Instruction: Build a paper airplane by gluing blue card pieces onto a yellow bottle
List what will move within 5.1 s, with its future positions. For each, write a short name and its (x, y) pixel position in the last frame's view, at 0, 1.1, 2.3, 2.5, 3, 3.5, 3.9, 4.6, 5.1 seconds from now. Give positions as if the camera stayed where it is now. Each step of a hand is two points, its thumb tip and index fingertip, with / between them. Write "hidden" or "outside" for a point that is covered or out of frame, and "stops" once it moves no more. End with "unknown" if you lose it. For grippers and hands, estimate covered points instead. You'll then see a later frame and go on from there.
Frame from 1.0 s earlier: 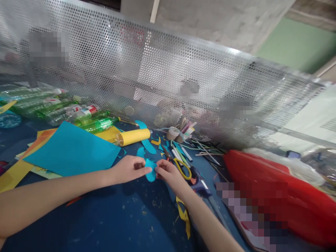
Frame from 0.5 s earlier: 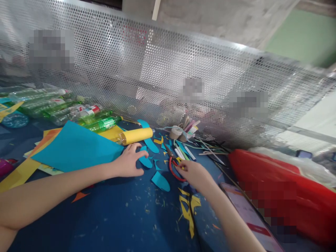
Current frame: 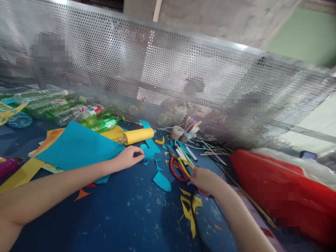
larger rounded blue card piece: (162, 181) (157, 179) (153, 177) (152, 177) (153, 177) (152, 177) (151, 178) (152, 169) (150, 165)
smaller rounded blue card piece: (148, 152) (150, 162) (148, 161) (148, 161) (149, 162) (149, 162) (149, 160) (145, 158) (145, 158)
left hand: (144, 156)/(144, 158) (144, 164)/(145, 165) (148, 164)/(137, 169) (147, 166)/(138, 170) (147, 170)/(141, 170) (146, 170)/(141, 170) (147, 164)/(139, 169) (152, 167)/(145, 171) (150, 163)/(141, 169)
right hand: (192, 176)/(193, 181) (157, 170)/(159, 166) (155, 167)/(159, 167) (154, 168)/(157, 168) (154, 169)/(158, 168) (155, 171)/(155, 169) (155, 171)/(155, 171) (161, 159)/(160, 162) (178, 165)/(182, 167)

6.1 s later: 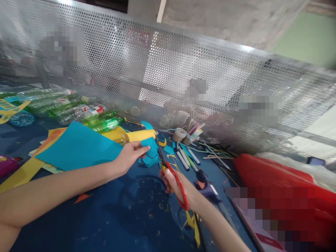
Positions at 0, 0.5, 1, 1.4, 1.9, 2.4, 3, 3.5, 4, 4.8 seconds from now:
larger rounded blue card piece: (150, 147) (150, 149) (151, 149) (151, 150) (150, 150) (150, 150) (150, 151) (149, 151) (149, 151) (146, 155)
left hand: (151, 147)/(147, 151) (152, 149)/(151, 152) (152, 149)/(151, 153) (152, 150)/(152, 151) (152, 150)/(151, 152) (151, 150)/(147, 155) (151, 148)/(143, 154) (151, 148)/(145, 154) (151, 149)/(146, 155) (147, 151)/(142, 159)
right hand: (164, 169)/(159, 178) (164, 171)/(160, 180) (163, 171)/(165, 183) stops

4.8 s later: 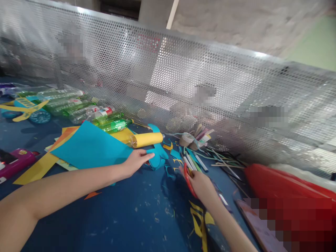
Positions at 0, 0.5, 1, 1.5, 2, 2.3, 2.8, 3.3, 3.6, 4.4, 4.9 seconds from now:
larger rounded blue card piece: (154, 157) (153, 156) (153, 158) (154, 157) (155, 151) (158, 143) (166, 109) (175, 102) (174, 94) (173, 98) (173, 98)
red and yellow scissors: (179, 171) (182, 169) (188, 166) (189, 175) (177, 176) (176, 172) (180, 147) (178, 146) (180, 136) (181, 139) (183, 139)
left hand: (155, 154)/(150, 161) (154, 157)/(153, 158) (154, 157)/(152, 154) (154, 154)/(151, 156) (156, 149)/(156, 152) (160, 140)/(159, 140) (171, 115)/(169, 114) (182, 109)/(180, 114) (182, 99)/(177, 108) (180, 109)/(175, 114) (180, 108)/(175, 114)

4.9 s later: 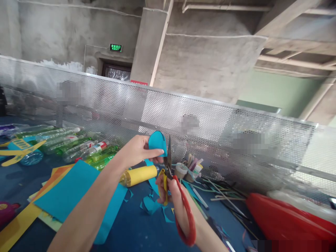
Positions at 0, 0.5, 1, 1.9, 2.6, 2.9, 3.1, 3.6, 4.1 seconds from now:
larger rounded blue card piece: (158, 143) (158, 144) (157, 144) (156, 145) (158, 148) (158, 149) stops
right hand: (169, 177)/(160, 189) (169, 176)/(163, 191) (168, 178)/(166, 195) (168, 176)/(170, 195) (170, 177)/(161, 194) (171, 178)/(161, 193) (172, 177)/(161, 193) (170, 175)/(167, 191) (170, 175)/(169, 193)

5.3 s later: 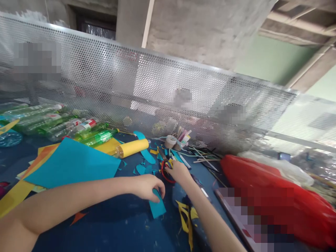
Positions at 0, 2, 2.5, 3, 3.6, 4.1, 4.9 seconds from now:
larger rounded blue card piece: (157, 205) (154, 197) stops
dark blue hot glue gun: (201, 188) hidden (193, 171) (191, 171) (184, 178) (184, 182) (166, 186)
right hand: (167, 166)/(169, 165) (187, 182)/(189, 192) (185, 193)/(183, 189) (181, 170)/(180, 167) (177, 178)/(172, 181) (173, 181)/(167, 187) (161, 191)/(161, 202)

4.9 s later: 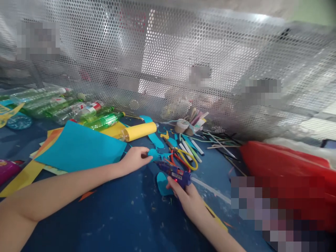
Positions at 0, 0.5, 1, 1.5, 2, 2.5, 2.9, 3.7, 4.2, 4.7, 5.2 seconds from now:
dark blue hot glue gun: (176, 174) (176, 174) (171, 173) (168, 173) (168, 173) (168, 173) (170, 172) (172, 171) (173, 170) (171, 171) (174, 169)
right hand: (169, 176)/(168, 187) (169, 177)/(169, 189) (165, 177)/(167, 188) (162, 175)/(166, 187) (162, 175)/(167, 187) (162, 175)/(167, 188) (164, 175)/(168, 189) (165, 173)/(170, 188) (166, 173)/(171, 185) (164, 173)/(169, 188) (167, 171)/(172, 185)

